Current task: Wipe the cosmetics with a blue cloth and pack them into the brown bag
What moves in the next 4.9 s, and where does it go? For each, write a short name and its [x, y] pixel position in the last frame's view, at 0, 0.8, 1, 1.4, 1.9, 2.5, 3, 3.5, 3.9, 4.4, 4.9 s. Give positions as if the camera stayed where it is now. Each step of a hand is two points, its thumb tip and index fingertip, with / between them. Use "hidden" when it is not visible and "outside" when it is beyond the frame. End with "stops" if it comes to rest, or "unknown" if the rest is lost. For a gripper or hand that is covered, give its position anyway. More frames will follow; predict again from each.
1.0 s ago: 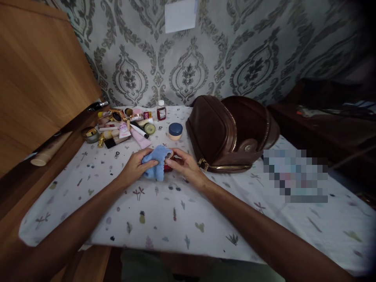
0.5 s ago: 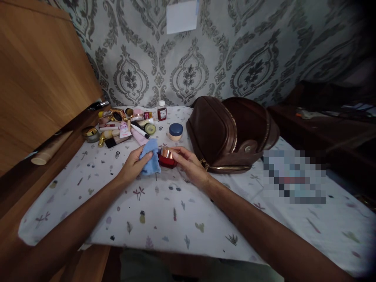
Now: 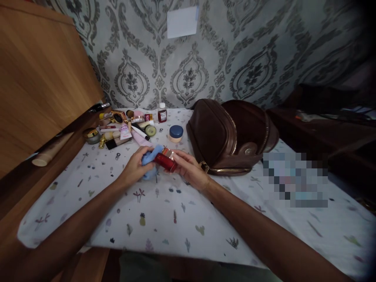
blue cloth: [150, 159] [152, 162] [153, 164] [155, 162] [157, 160] [158, 159] [158, 160] [160, 159] [160, 157] [160, 157] [163, 158]
left hand: [153, 163]/[156, 151] [155, 161]/[159, 159] [156, 163]/[159, 158] [156, 162]/[162, 156] [156, 164]/[165, 158] [154, 164]/[165, 158] [153, 164]/[164, 158] [154, 165]/[167, 158] [153, 164]/[166, 155] [154, 164]/[167, 155] [155, 167]/[169, 158]
right hand: [173, 155]/[167, 152] [168, 156]/[165, 160] [169, 155]/[168, 159] [168, 156]/[164, 158] [167, 158]/[168, 158] [167, 157]/[167, 155] [168, 161]/[168, 150] [169, 157]/[172, 156] [169, 159]/[170, 150] [170, 158]/[171, 152] [172, 155]/[174, 152]

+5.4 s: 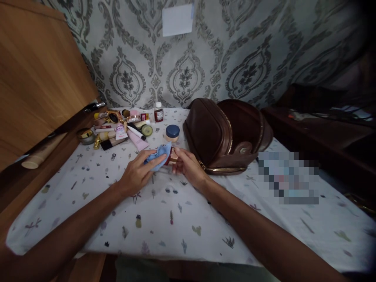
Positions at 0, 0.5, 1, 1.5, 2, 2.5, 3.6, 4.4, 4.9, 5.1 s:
blue cloth: [160, 156] [160, 155] [161, 158] [152, 156] [152, 167] [149, 162] [154, 167] [142, 174] [163, 157] [175, 148]
red jar with copper lid: [171, 157] [171, 157] [170, 156] [164, 156] [163, 153] [162, 156] [168, 157] [155, 171] [166, 162] [225, 118]
left hand: [152, 166]/[167, 156] [152, 165]/[167, 155] [152, 168]/[166, 157] [148, 163]/[157, 149] [154, 162]/[154, 164] [152, 156]/[158, 153] [159, 160]/[159, 156] [156, 156]/[151, 162] unknown
right hand: [173, 146]/[172, 155] [172, 146]/[167, 156] [173, 147]/[167, 158] [171, 152]/[167, 152] [170, 153]/[168, 145] [173, 151]/[167, 154] [163, 166]/[166, 144] [158, 182]/[152, 159] [165, 184]/[162, 150] [188, 149]/[204, 111]

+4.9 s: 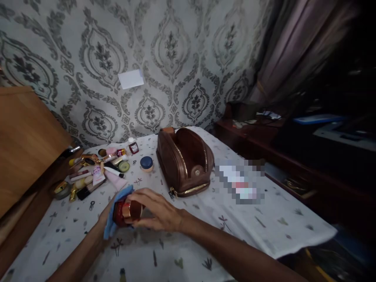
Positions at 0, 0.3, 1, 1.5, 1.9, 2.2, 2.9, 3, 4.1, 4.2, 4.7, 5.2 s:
blue cloth: [135, 198] [143, 187] [163, 159] [165, 167] [165, 166] [164, 164] [165, 164] [165, 165] [146, 186] [136, 184] [145, 165] [144, 168]
red jar with copper lid: [128, 211] [148, 177] [200, 137] [172, 147] [170, 147] [170, 147] [174, 149] stops
right hand: [134, 229]/[126, 197] [143, 195]/[149, 162] [194, 140]/[198, 130] [171, 151]/[173, 147] [168, 149]/[171, 146] [168, 149]/[171, 146] [185, 135]/[183, 129] [191, 137]/[189, 132] [191, 132]/[191, 124] [185, 131]/[183, 121] [145, 182]/[141, 176] [148, 182]/[149, 169]

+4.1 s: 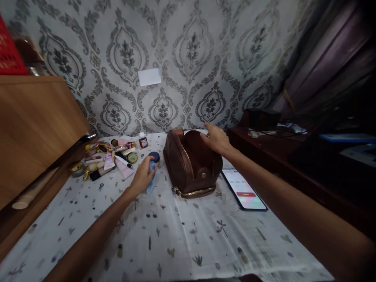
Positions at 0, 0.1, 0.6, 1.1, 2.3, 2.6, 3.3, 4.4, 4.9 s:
blue cloth: [151, 177] [142, 175] [152, 159] [151, 162] [144, 169] [143, 179] [138, 184] stops
peach jar with blue lid: [154, 158] [154, 158] [154, 158] [155, 160] [152, 166] [150, 173] [146, 182] [154, 167] [157, 163]
left hand: [152, 168]/[155, 159] [145, 164]/[147, 158] [156, 160]/[152, 153] [155, 159]/[150, 159] [145, 159]/[149, 160] [147, 164]/[148, 168] [142, 170]/[142, 170] [143, 175]/[146, 175] [138, 174]/[142, 172]
right hand: [202, 133]/[203, 125] [196, 131]/[196, 121] [150, 174]/[147, 168] [153, 174]/[156, 163] [152, 176]/[155, 161] [145, 181]/[149, 164] [142, 190]/[143, 173] [155, 177]/[150, 168] [152, 181]/[146, 174]

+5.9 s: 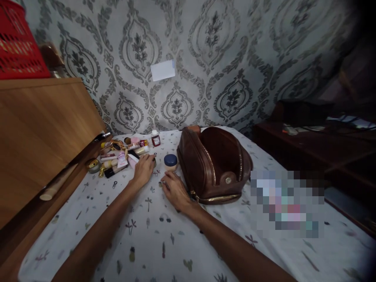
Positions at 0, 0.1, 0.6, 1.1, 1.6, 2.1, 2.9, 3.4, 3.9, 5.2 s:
blue cloth: [146, 173] [146, 174] [139, 156] [138, 154] [136, 153] [134, 184] [155, 183] [148, 181] [137, 184] [146, 191]
red labeled jar with gold lid: [144, 143] [144, 143] [145, 142] [148, 142] [143, 147] [143, 170] [161, 188] [156, 186] [151, 191] [160, 185]
left hand: [152, 161]/[155, 156] [148, 156]/[151, 153] [142, 140]/[142, 138] [149, 143]/[148, 140] [141, 148]/[142, 143] [139, 170]/[141, 165] [157, 185]/[159, 178] [151, 176]/[152, 176] [141, 169]/[140, 177] [150, 198]/[158, 178]
right hand: [164, 184]/[160, 182] [164, 184]/[160, 182] [164, 184]/[160, 183] [165, 184]/[160, 183] [164, 183]/[160, 183] [158, 185]/[156, 175] [153, 194]/[153, 183] [150, 196]/[152, 185] [147, 203]/[146, 186] [150, 193]/[156, 181]

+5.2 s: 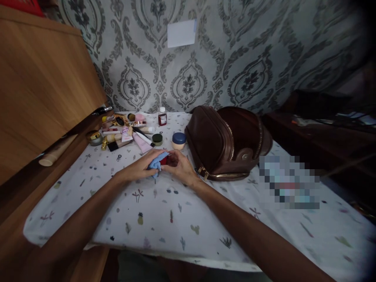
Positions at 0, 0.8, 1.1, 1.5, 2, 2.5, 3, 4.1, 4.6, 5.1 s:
blue cloth: [157, 163] [152, 166] [146, 166] [150, 165] [150, 163] [145, 163] [156, 158] stops
red labeled jar with gold lid: [168, 161] [161, 163] [156, 167] [161, 159] [162, 158] [158, 161] [164, 157] stops
left hand: [161, 170]/[169, 152] [158, 154]/[161, 159] [156, 150]/[156, 157] [155, 150]/[159, 153] [160, 156]/[157, 155] [154, 147]/[151, 158] [167, 169]/[162, 146] [167, 170]/[162, 152] [167, 169]/[159, 155] [168, 170]/[159, 155]
right hand: [160, 166]/[165, 156] [158, 171]/[161, 157] [155, 178]/[153, 158] [157, 168]/[161, 153] [165, 155]/[163, 159] [161, 162]/[158, 160] [165, 159]/[167, 153] [165, 162]/[163, 149] [166, 163]/[164, 148] [166, 160]/[164, 152]

